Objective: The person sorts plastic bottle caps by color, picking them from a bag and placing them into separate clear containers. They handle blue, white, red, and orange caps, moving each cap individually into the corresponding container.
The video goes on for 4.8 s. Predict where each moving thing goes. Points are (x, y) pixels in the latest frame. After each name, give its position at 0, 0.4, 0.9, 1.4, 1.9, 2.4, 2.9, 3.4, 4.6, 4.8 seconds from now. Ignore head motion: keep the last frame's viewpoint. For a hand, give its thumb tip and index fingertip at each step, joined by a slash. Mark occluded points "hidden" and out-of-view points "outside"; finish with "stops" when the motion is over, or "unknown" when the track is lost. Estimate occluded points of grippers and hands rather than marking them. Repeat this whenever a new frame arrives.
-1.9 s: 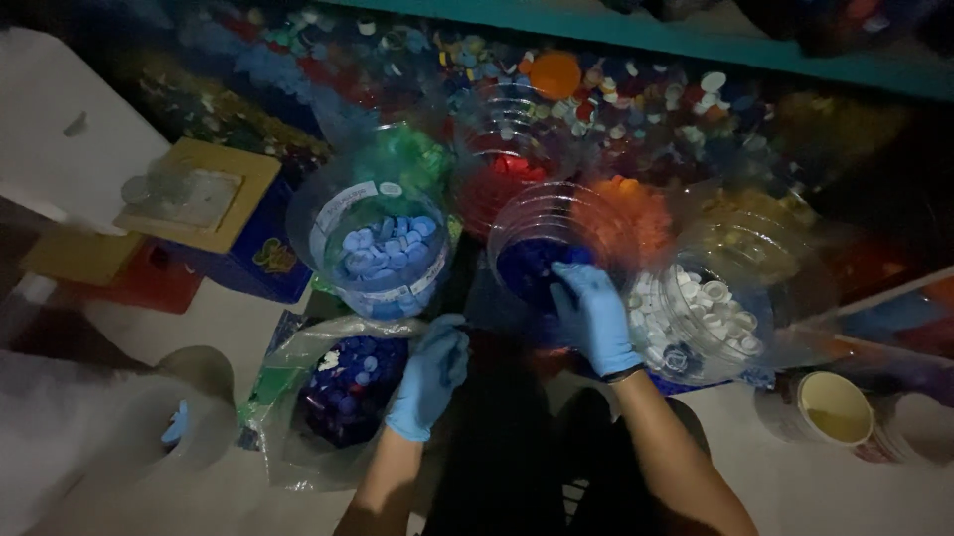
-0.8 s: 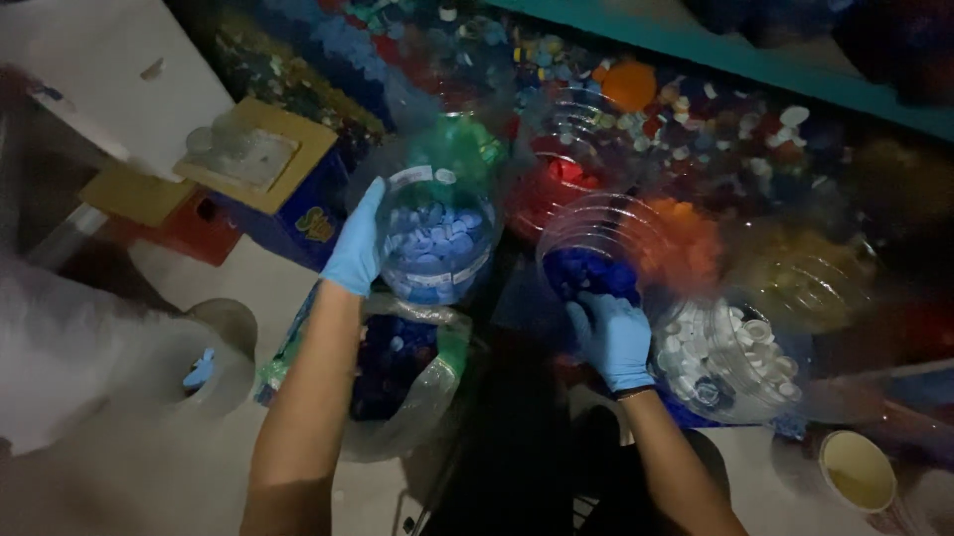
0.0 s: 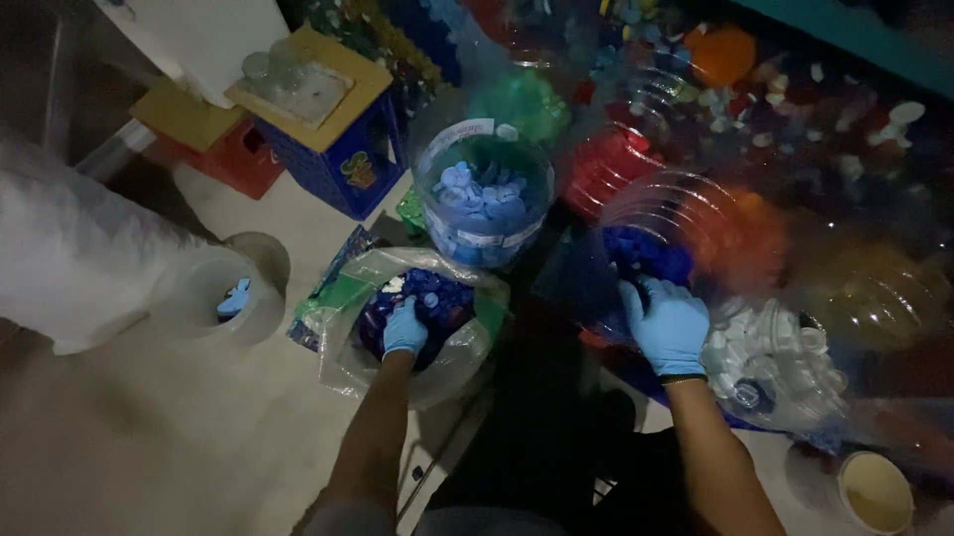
light blue bottle cap: (431, 299) (431, 299) (432, 302) (419, 285) (474, 169) hidden hidden hidden hidden hidden
left hand: (421, 321)/(417, 297) (418, 311)/(415, 305) (432, 296)/(421, 299) (418, 283)/(418, 285) (476, 151)/(484, 162) (447, 194)/(450, 195) (415, 353)/(413, 333) (415, 342)/(410, 324) (430, 345)/(424, 328) (427, 342)/(412, 326)
right hand: (625, 288)/(642, 284) (623, 285)/(643, 284) (623, 284)/(642, 284) (625, 286)/(640, 282) (625, 287)/(646, 280) (624, 287)/(645, 282) (568, 286)/(580, 265) (450, 357)/(441, 336) (436, 369)/(436, 337) (437, 368)/(437, 337)

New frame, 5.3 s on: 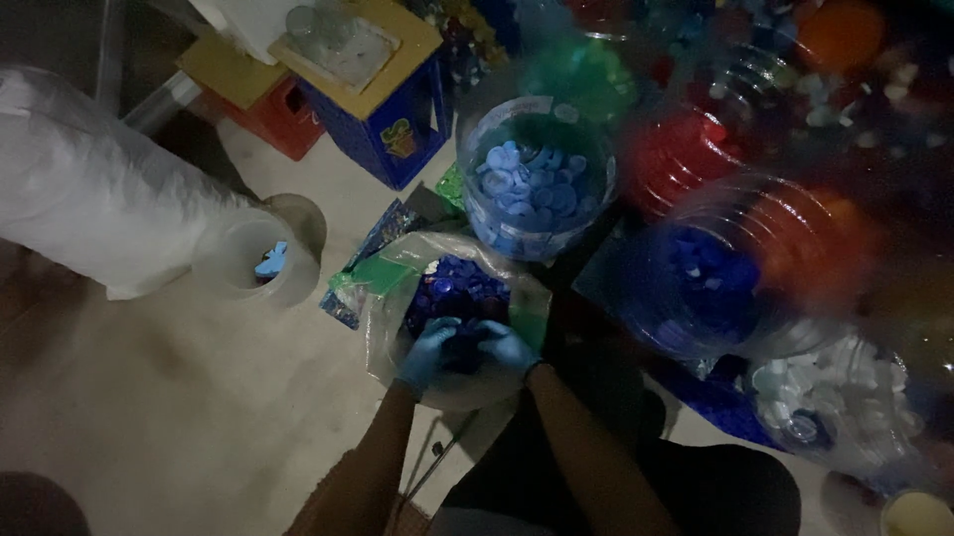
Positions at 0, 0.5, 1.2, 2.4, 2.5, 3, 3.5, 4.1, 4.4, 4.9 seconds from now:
handful of dark blue bottle caps: (464, 347) (462, 346) (464, 343) (468, 338) (469, 338) (471, 329) (466, 323) (519, 300) (677, 299) hidden
left hand: (456, 330)/(462, 319) (448, 319)/(444, 309) (456, 324)/(456, 313) (455, 315)/(467, 305) (459, 317)/(470, 304) (464, 315)/(467, 300) (439, 290)/(460, 294) (503, 274)/(518, 260) (676, 232)/(670, 211) (759, 251)/(760, 199)
right hand: (472, 339)/(471, 320) (467, 337)/(468, 329) (472, 331)/(467, 312) (473, 313)/(468, 306) (470, 313)/(467, 306) (471, 312)/(463, 303) (474, 294)/(467, 298) (542, 288)/(525, 277) (705, 277)/(676, 272) (910, 318)/(824, 271)

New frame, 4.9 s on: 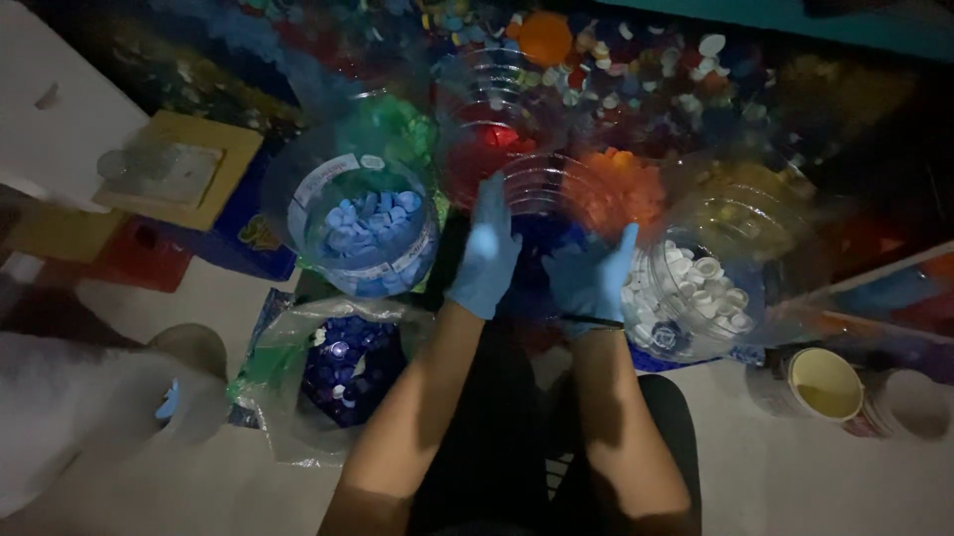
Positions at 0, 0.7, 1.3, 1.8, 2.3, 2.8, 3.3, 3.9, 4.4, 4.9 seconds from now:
left hand: (515, 214)/(502, 175) (350, 367)/(341, 355) (341, 385)/(326, 370) (350, 363)/(336, 360) (362, 390)/(360, 370) (340, 363)/(338, 354) (356, 353)/(359, 351) (354, 364)/(371, 365) (348, 360)/(375, 365) (343, 355)/(344, 359)
right hand: (633, 220)/(578, 210) (473, 260)/(450, 251) (384, 384)/(371, 375) (377, 387)/(370, 376) (377, 386)/(371, 377) (378, 377)/(374, 363) (369, 377)/(370, 354) (373, 355)/(374, 351) (373, 363)/(369, 357) (423, 303)/(412, 298)

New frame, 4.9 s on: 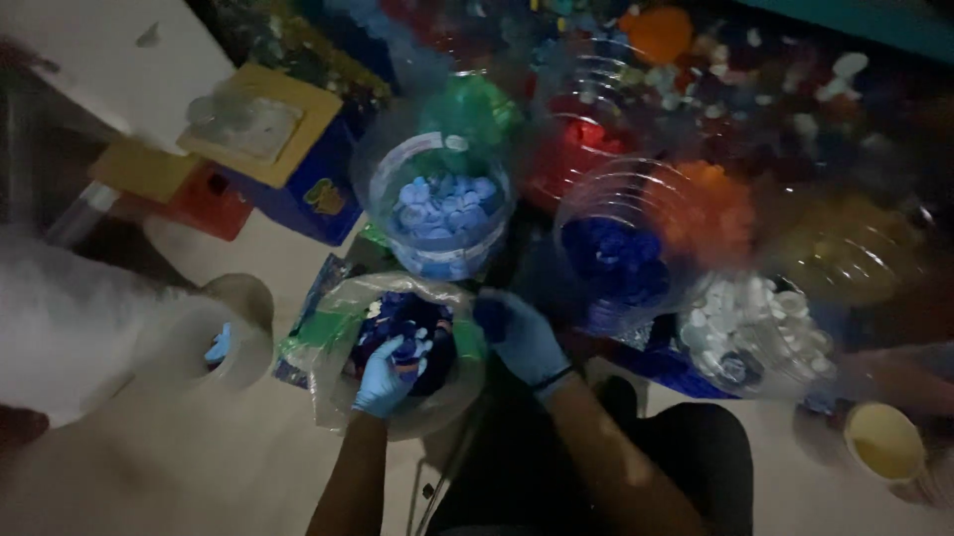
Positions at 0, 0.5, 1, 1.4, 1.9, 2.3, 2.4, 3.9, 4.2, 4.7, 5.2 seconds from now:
red bottle cap: hidden hidden hidden hidden hidden (405, 335) (403, 336) (416, 348) (418, 345) (427, 330) (426, 334)
orange bottle cap: (407, 368) (418, 355) (419, 354) (416, 348) (405, 353) (408, 345) (408, 347) hidden hidden (420, 338) (422, 352)
left hand: (408, 333)/(409, 337) (398, 314)/(421, 315) (397, 315)/(420, 314) (394, 314)/(420, 307) (386, 315)/(415, 310) (393, 315)/(413, 316) (388, 313)/(413, 314) (400, 319)/(421, 327) (404, 318)/(420, 325) (406, 318)/(403, 328) (407, 319)/(405, 326)
right hand: (502, 295)/(489, 288) (671, 210)/(666, 207) (667, 206)/(667, 199) (470, 306)/(474, 280) (411, 341)/(413, 320) (417, 332)/(412, 319) (417, 333)/(412, 319) (401, 371)/(392, 329) (403, 357)/(404, 326) (435, 332)/(427, 316) (431, 333)/(425, 323)

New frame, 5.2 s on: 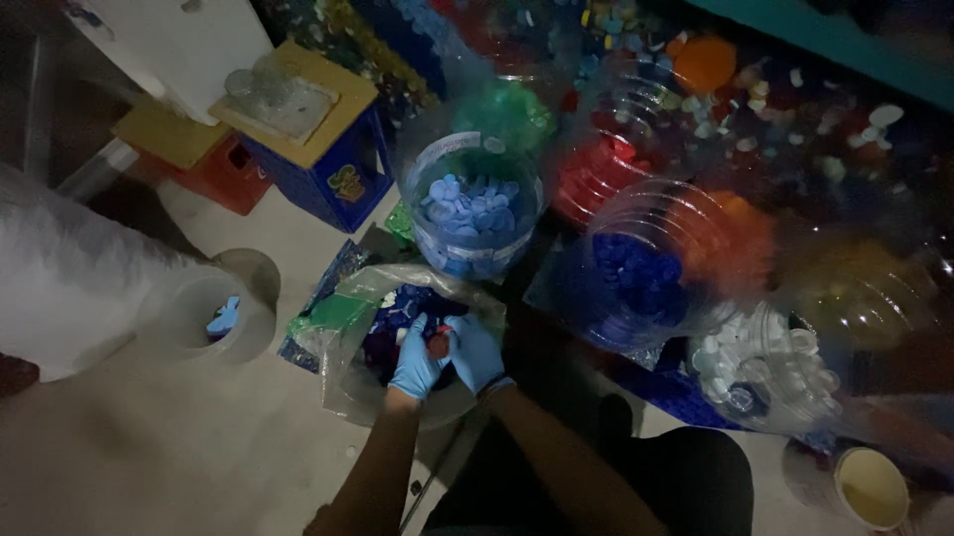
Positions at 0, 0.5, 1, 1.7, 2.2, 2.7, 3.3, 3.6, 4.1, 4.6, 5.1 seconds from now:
handful of dark blue bottle caps: (429, 341) (422, 340) (418, 340) (414, 339) (415, 333) (416, 335) (423, 328) (441, 322) (449, 315) (454, 328) (458, 343)
red bottle cap: (444, 329) (453, 323) (458, 322) (467, 296) (501, 189) (509, 180) (639, 138) hidden hidden hidden hidden
left hand: (426, 312)/(422, 319) (414, 303)/(418, 311) (416, 302)/(422, 302) (395, 310)/(409, 311) (397, 307)/(409, 310) (400, 309)/(412, 312) (409, 312)/(419, 307) (427, 306)/(443, 304) (432, 296)/(452, 295) (441, 303)/(444, 315) (444, 320)/(455, 322)
right hand: (449, 329)/(444, 318) (456, 328)/(459, 320) (453, 328)/(459, 318) (458, 298)/(469, 288) (503, 184)/(513, 184) (490, 184)/(512, 181) (623, 135)/(624, 132) (656, 149)/(665, 124) (549, 228)/(551, 210) (457, 327)/(459, 315) (471, 335)/(471, 323)

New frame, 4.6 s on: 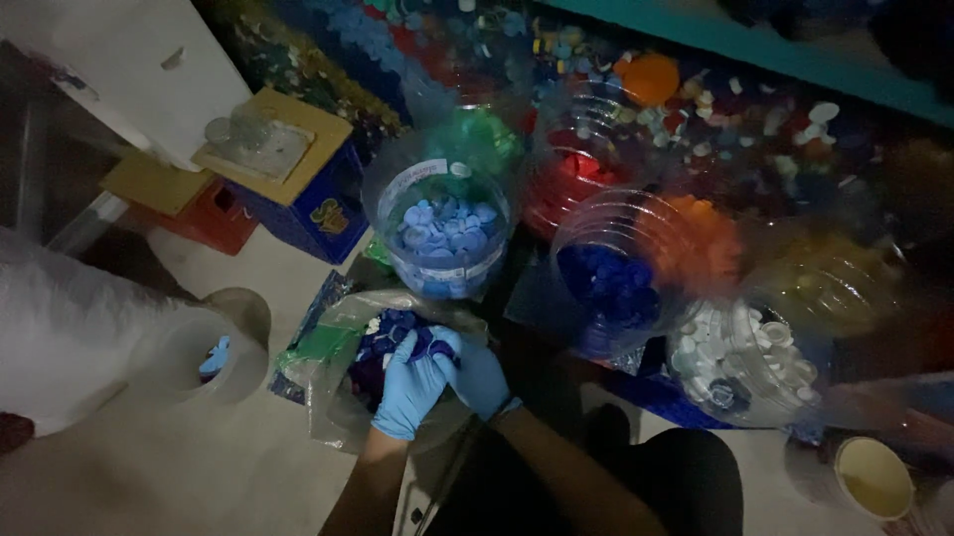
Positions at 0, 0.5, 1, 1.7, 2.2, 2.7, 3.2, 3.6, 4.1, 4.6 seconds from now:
handful of dark blue bottle caps: (432, 348) (441, 363) (443, 363) (419, 373) (419, 369) (459, 375) (557, 317) hidden hidden hidden
left hand: (418, 325)/(422, 336) (426, 342)/(437, 343) (445, 351)/(436, 337) (421, 352)/(414, 344) (410, 348)/(423, 344) (479, 315)/(484, 332) (452, 327)/(478, 316) (401, 343)/(390, 331) (428, 371)/(422, 358) (413, 376)/(394, 371)
right hand: (435, 347)/(437, 335) (451, 353)/(450, 342) (454, 341)/(446, 343) (605, 269)/(606, 249) (608, 271)/(623, 247) (445, 380)/(451, 340) (550, 316)/(541, 295) (638, 265)/(653, 235) (571, 317)/(566, 297) (501, 343)/(500, 324)

